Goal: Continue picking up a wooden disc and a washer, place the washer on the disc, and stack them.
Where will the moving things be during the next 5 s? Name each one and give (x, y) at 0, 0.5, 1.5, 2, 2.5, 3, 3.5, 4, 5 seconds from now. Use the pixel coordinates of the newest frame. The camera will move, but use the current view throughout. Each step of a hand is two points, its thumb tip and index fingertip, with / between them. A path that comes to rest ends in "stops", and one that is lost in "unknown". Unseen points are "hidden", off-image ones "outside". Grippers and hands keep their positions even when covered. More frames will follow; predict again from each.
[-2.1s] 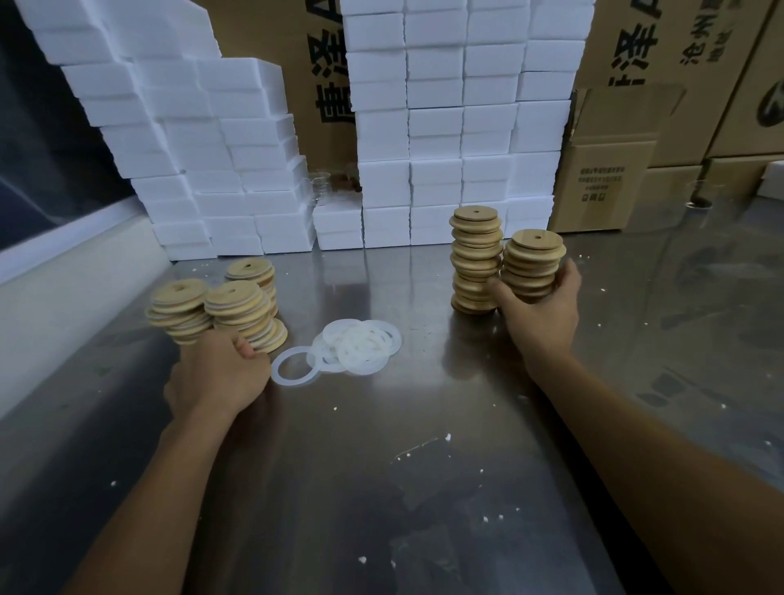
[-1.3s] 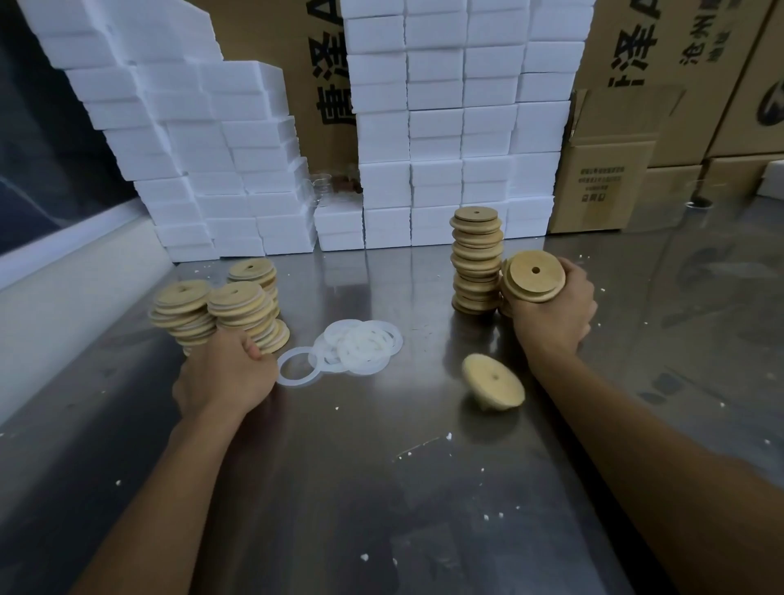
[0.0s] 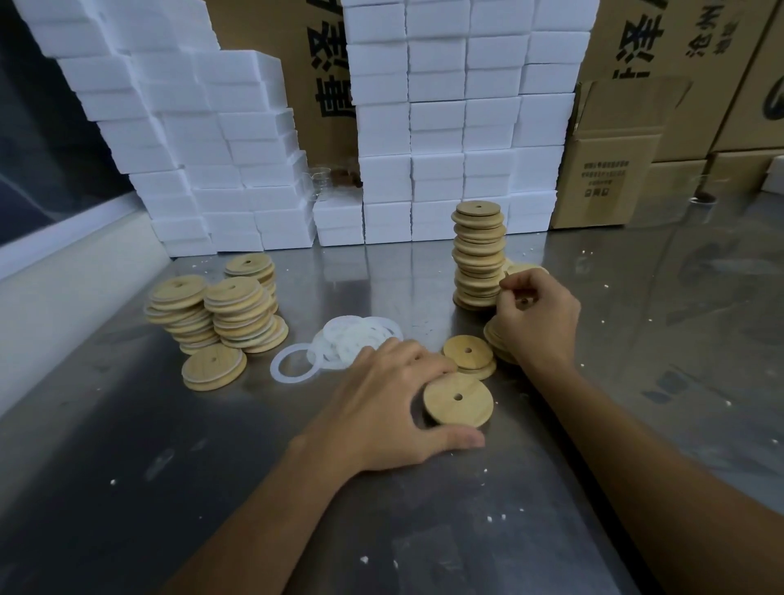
wooden disc with center hole: (458, 400) (427, 368) (421, 319) (432, 307) (439, 295) (402, 329) (395, 339) (387, 342) (383, 345)
translucent white ring washer: (295, 363) (295, 363) hidden hidden (374, 342) (404, 331) (395, 341) (387, 340) (381, 347)
left hand: (482, 434)/(458, 371) (451, 397)/(431, 346) (366, 354)/(344, 327) (310, 358)/(304, 372) (345, 320)/(352, 326) (376, 317)/(380, 325) (368, 320)/(373, 325) (358, 327)/(366, 329) (376, 337)/(375, 332)
right hand: (510, 290)/(503, 284) (502, 300)/(495, 296) (425, 313)/(431, 283) (441, 302)/(439, 282) (444, 302)/(445, 291) (404, 319)/(410, 331) (407, 317)/(403, 308) (401, 323)/(398, 326) (398, 338)/(394, 331)

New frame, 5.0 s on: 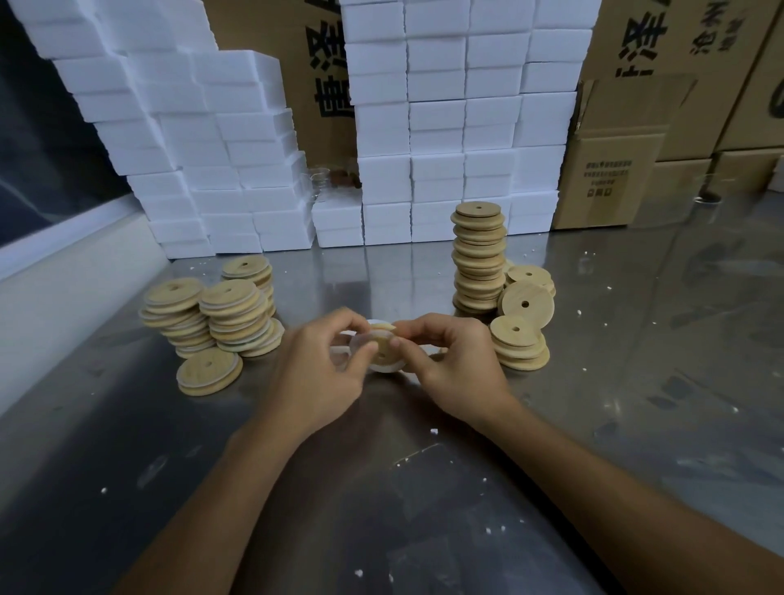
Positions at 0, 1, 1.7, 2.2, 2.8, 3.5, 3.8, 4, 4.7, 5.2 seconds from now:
left hand: (373, 341)/(373, 336) (348, 340)/(351, 339) (344, 340)/(345, 339) (365, 338)/(375, 330) (351, 336)/(358, 337) (372, 340)/(376, 338) (368, 340)/(374, 338) (366, 341)/(375, 338) (359, 341)/(362, 339) (367, 343)/(376, 341)
right hand: (396, 342)/(392, 335) (393, 345)/(393, 340) (398, 350)/(396, 347) (394, 353)/(395, 351) (401, 350)/(400, 346) (396, 346)/(389, 341) (395, 343)/(396, 346) (396, 344)/(395, 347) (402, 343)/(402, 343) (399, 344)/(394, 344)

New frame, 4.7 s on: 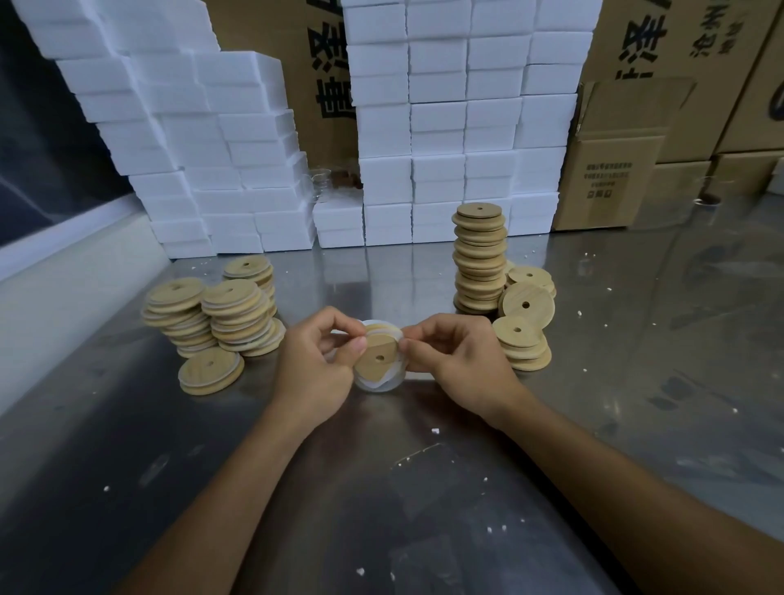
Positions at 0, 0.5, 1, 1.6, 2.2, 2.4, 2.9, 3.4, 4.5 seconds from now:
wooden disc with center hole: (379, 356) (381, 352) (382, 352) (383, 352) (385, 360) (384, 358) (383, 354) (383, 357) (385, 330)
translucent white ring washer: (379, 359) (381, 356) (382, 355) (383, 353) (386, 360) (384, 358) (383, 355) (383, 357) (386, 329)
left hand: (360, 341)/(363, 339) (369, 343)/(377, 341) (372, 345)/(374, 344) (362, 346)/(363, 342) (388, 345)/(395, 336) (386, 349)/(396, 334) (376, 347)/(380, 338) (376, 349)/(374, 336) (372, 332)/(354, 310)
right hand: (403, 344)/(403, 344) (400, 344)/(395, 344) (399, 347)/(398, 341) (402, 338)/(402, 336) (407, 342)/(402, 342) (408, 347)/(408, 349) (401, 345)/(403, 343) (405, 343)/(406, 346) (402, 331)/(416, 329)

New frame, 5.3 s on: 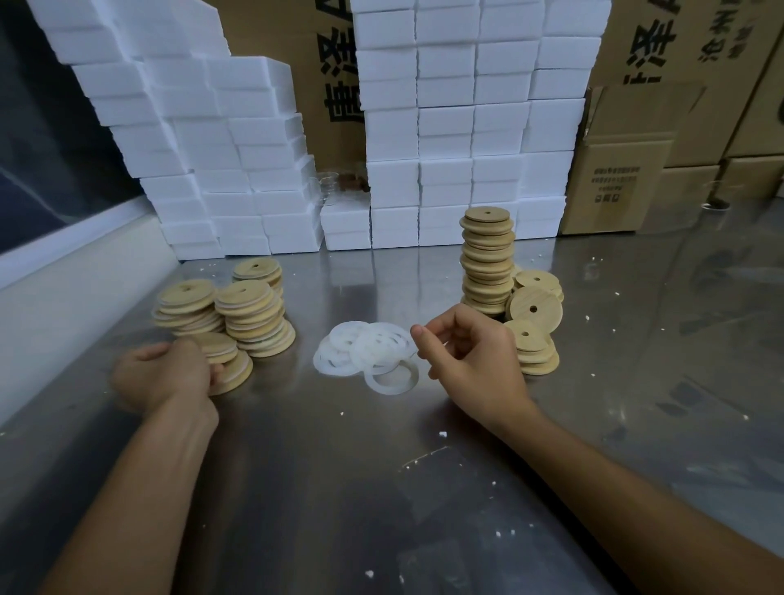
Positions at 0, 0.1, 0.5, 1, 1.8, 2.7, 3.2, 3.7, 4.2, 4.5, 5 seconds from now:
wooden disc with center hole: (211, 347) (215, 347) (225, 348) (237, 348) stops
wooden disc with center hole: (526, 336) (526, 336) (465, 358) (458, 361) (458, 361) (458, 361) hidden hidden hidden hidden hidden
wooden disc with center hole: (530, 351) (530, 351) hidden hidden (473, 318) (441, 337) (421, 342) (402, 344) (399, 357) stops
translucent white ring washer: (391, 377) (391, 377) (391, 377) (391, 377) (383, 350) (375, 314) (393, 334) (400, 351) (398, 359) stops
left hand: (186, 345)/(183, 344) (194, 340)/(185, 344) (212, 337)/(203, 346) (344, 338)/(333, 345) (394, 349)/(392, 353) (361, 308)/(370, 311) (393, 331)/(384, 344) (382, 332)/(379, 335) (384, 340)/(383, 342) (385, 334)/(383, 339) (379, 329)/(374, 337)
right hand: (416, 327)/(426, 339) (417, 327)/(427, 340) (477, 316)/(488, 311) (479, 326)/(478, 323) (470, 304)/(454, 304) (435, 326)/(435, 309) (419, 312)/(407, 321) (419, 325)/(417, 328) (421, 334)/(419, 340) (417, 332)/(417, 336) (407, 334)/(408, 341)

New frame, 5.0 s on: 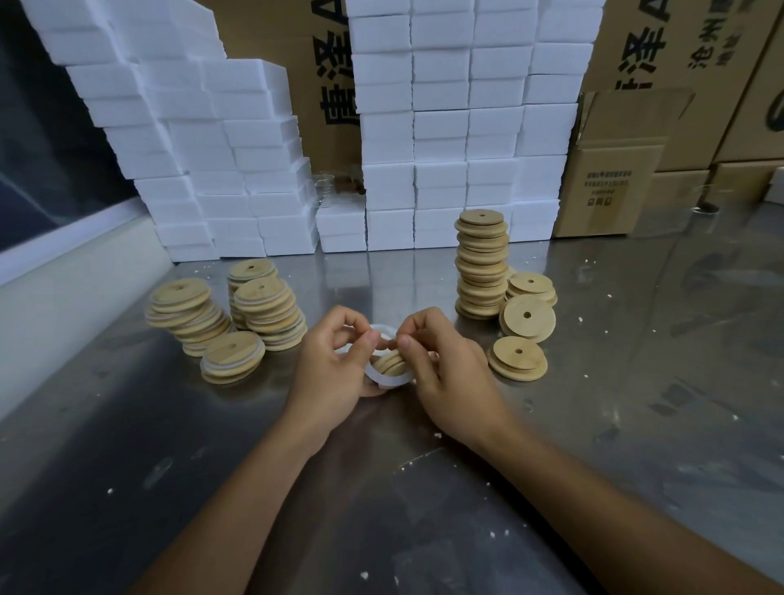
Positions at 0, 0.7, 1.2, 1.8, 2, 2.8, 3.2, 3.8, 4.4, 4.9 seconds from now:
left hand: (374, 330)/(369, 339) (382, 335)/(380, 340) (390, 340)/(388, 347) (376, 348)/(371, 352) (373, 354)/(366, 356) (365, 359)/(363, 350) (377, 346)/(375, 347) (369, 352)/(367, 352) (384, 339)/(377, 339) (374, 352)/(372, 349)
right hand: (402, 336)/(403, 342) (411, 331)/(413, 339) (418, 333)/(418, 339) (411, 338)/(414, 344) (414, 343)/(415, 347) (412, 347)/(413, 347) (402, 349)/(404, 344) (404, 350)/(403, 350) (416, 336)/(412, 334) (416, 339)/(408, 335)

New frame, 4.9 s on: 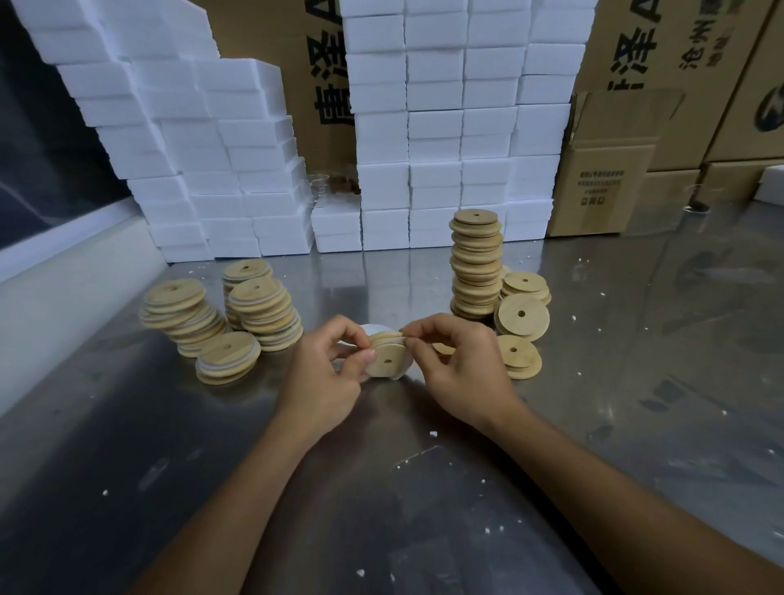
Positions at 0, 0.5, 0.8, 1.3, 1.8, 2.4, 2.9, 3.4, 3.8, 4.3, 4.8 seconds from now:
right hand: (411, 339)/(403, 335) (403, 343)/(404, 344) (406, 343)/(402, 341) (410, 351)/(405, 351) (403, 351)/(403, 349) (404, 347)/(399, 341) (411, 352)/(406, 349) (400, 350)/(398, 349) (399, 352)/(406, 347) (396, 352)/(413, 361) (402, 353)/(415, 353)

